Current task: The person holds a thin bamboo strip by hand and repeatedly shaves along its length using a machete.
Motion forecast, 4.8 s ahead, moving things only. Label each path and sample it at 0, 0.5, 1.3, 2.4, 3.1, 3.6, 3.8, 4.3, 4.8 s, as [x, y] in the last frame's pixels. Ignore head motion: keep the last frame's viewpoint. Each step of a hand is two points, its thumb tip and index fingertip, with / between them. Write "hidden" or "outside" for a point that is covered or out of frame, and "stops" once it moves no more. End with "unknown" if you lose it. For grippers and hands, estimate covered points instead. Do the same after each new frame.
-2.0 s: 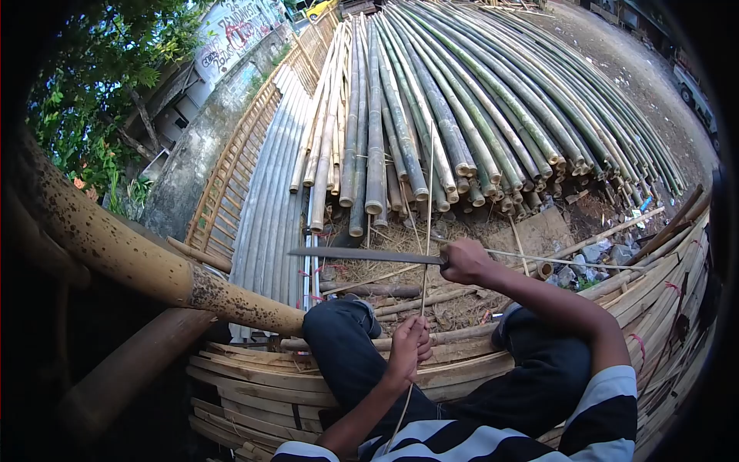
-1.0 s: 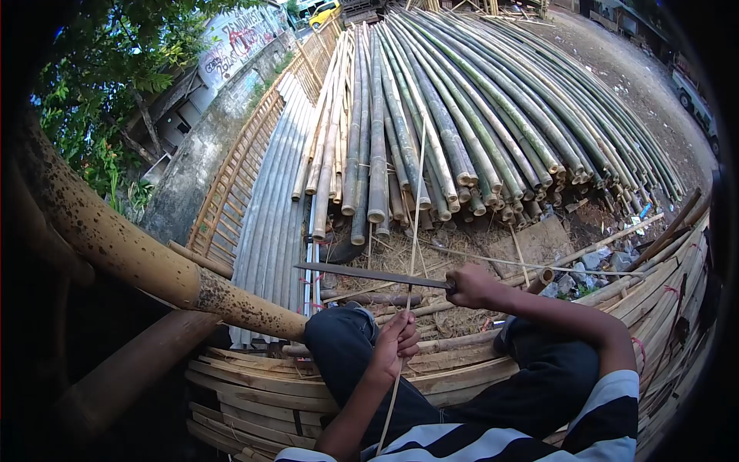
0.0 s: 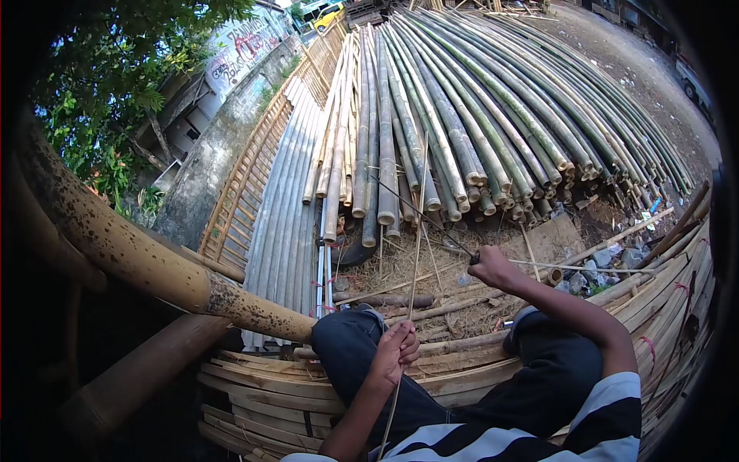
machete: [430, 221] [394, 303] [363, 305] [452, 194] [406, 249] [470, 186] [463, 226] [449, 310] [452, 309]
thin bamboo strip: [412, 298] [425, 300] [426, 291] [423, 292] [419, 298] [433, 323] [424, 316] [375, 327] [381, 324]
left hand: [406, 323]/[410, 331] [422, 320]/[425, 327] [419, 305]/[426, 314] [415, 326]/[419, 334] [414, 317]/[418, 327] [427, 347]/[428, 356] [421, 334]/[426, 343] [377, 352]/[382, 358] [384, 353]/[386, 358]
right hand: [477, 268]/[486, 270] [463, 291]/[463, 282] [443, 312]/[446, 301] [487, 252]/[496, 250] [471, 280]/[477, 275] [496, 239]/[506, 246] [498, 280]/[505, 280] [494, 298]/[496, 291] [498, 298]/[499, 290]

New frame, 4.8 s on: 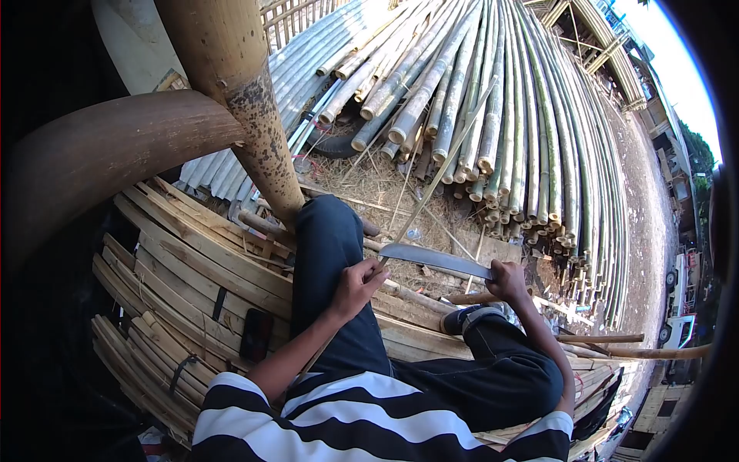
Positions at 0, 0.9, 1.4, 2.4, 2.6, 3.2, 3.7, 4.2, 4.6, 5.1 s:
machete: [445, 262] [416, 214] [568, 190] [394, 217] [418, 208] [429, 186] [489, 191] [503, 189] [435, 213] [438, 221]
thin bamboo strip: [398, 239] [469, 226] [434, 203] [449, 240] [452, 239] [469, 229] [467, 244] [459, 259] stops
left hand: [386, 273]/[380, 278] [457, 238]/[455, 251] [417, 224]/[416, 238] [429, 259]/[428, 273] [429, 267]/[430, 280] [452, 245]/[449, 259] [444, 269]/[441, 283] [424, 287]/[425, 302] [439, 277]/[437, 289] [439, 274]/[437, 284]
right hand: [491, 279]/[497, 274] [472, 251]/[479, 247] [544, 228]/[543, 237] [450, 266]/[457, 258] [469, 248]/[475, 244] [469, 254]/[474, 251] [492, 252]/[495, 255] [499, 246]/[501, 252] [472, 260]/[478, 255] [474, 276]/[476, 269]

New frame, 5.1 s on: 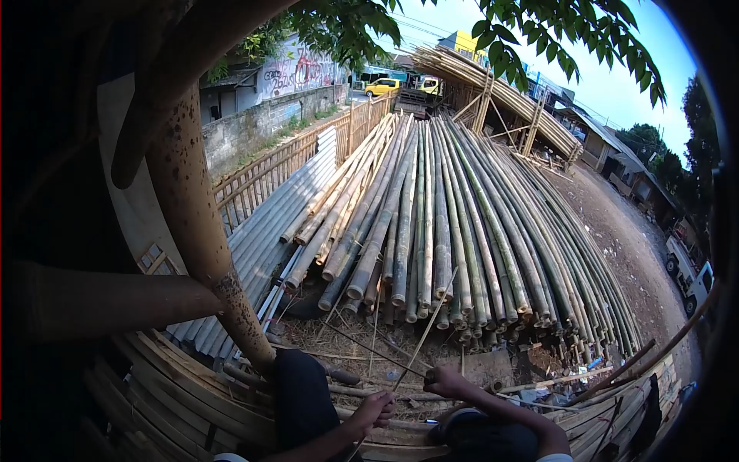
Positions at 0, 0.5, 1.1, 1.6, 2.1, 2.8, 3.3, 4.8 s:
machete: [383, 356] [426, 336] [459, 322] [462, 302] [390, 340] [466, 318] [362, 354] [351, 341]
thin bamboo strip: [402, 377] [394, 384] [395, 396] [398, 354] [393, 362] [408, 375] [392, 374] [389, 362]
left hand: [390, 394]/[390, 402] [377, 406]/[378, 414] [376, 417]/[377, 425] [389, 361]/[386, 371] [385, 371]/[383, 380] [396, 386]/[391, 395] [398, 386]/[388, 393] [381, 369]/[383, 379]
right hand: [426, 389]/[429, 383] [443, 374]/[447, 373] [458, 364]/[458, 367] [473, 347]/[480, 352] [418, 380]/[426, 382] [472, 347]/[474, 354] [413, 378]/[418, 375] [398, 378]/[404, 374]

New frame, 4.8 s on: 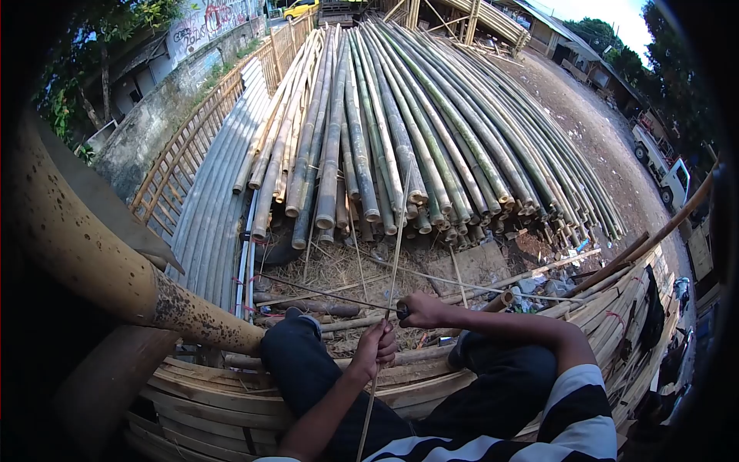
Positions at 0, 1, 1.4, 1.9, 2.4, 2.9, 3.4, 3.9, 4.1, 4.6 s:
machete: [337, 296] [335, 299] [400, 220] [340, 287] [370, 256] [362, 268] [365, 292] [401, 233] [408, 230] [368, 280]
thin bamboo strip: [388, 310] [384, 306] [395, 308] [384, 310] [374, 307] [374, 303] [380, 311] [386, 307] [393, 304] [383, 307]
left hand: [381, 319]/[387, 331] [378, 318]/[382, 331] [385, 323]/[391, 336] [378, 322]/[384, 330] [370, 320]/[373, 336] [370, 316]/[371, 336] [378, 321]/[378, 338] stops
right hand: [402, 323]/[408, 315] [400, 321]/[405, 314] [429, 266]/[437, 270] [396, 320]/[405, 315] [411, 287]/[418, 283] [409, 305]/[416, 300] [420, 302]/[423, 295] [438, 272]/[446, 274] [439, 280]/[449, 283] [419, 296]/[425, 291]

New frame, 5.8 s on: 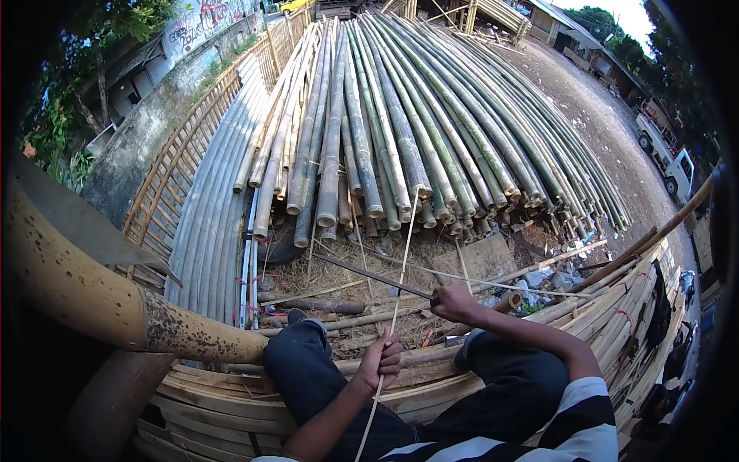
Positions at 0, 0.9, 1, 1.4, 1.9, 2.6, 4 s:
machete: [381, 278] [451, 202] [426, 205] [377, 222] [410, 232] [374, 275] [442, 212]
thin bamboo strip: [394, 320] [403, 340] [404, 343] [405, 328] [420, 297] [407, 285] [398, 277]
left hand: [384, 329]/[385, 344] [392, 366]/[398, 378] [395, 370]/[401, 382] [398, 339]/[409, 349] [412, 305]/[411, 320] [398, 300]/[398, 314] [388, 292]/[385, 307]
right hand: [437, 306]/[442, 302] [442, 252]/[445, 258] [430, 258]/[433, 259] [419, 277]/[425, 274] [433, 280]/[445, 278] [430, 292]/[437, 286] [446, 256]/[452, 266]

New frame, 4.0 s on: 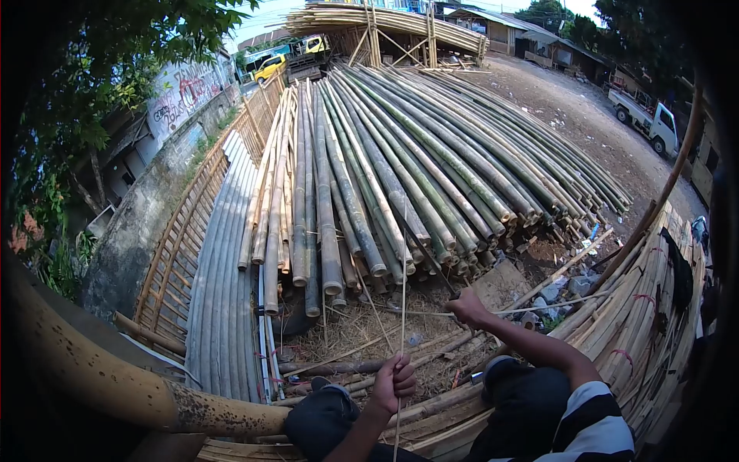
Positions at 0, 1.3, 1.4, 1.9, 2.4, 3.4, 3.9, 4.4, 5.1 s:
machete: [436, 266] [452, 258] [434, 262] [396, 286] [374, 308] [455, 257] [387, 315] [387, 315] [508, 280]
thin bamboo strip: [403, 338] [413, 341] [412, 336] [405, 348] [388, 337] [409, 355] [409, 360] [404, 354] [415, 339]
left hand: [396, 353]/[395, 368] [402, 356]/[406, 372] [403, 352]/[406, 368] [404, 364]/[402, 376] [390, 354]/[387, 369] [407, 351]/[411, 367] [407, 365]/[414, 380] [401, 359]/[407, 374] [411, 351]/[416, 364]
right hand: [448, 306]/[457, 313] [462, 293]/[470, 296] [455, 299]/[465, 302] [443, 313]/[451, 311] [426, 338]/[437, 333] [467, 305]/[473, 308] [437, 329]/[442, 325] [439, 340]/[446, 334] [495, 290]/[501, 293]

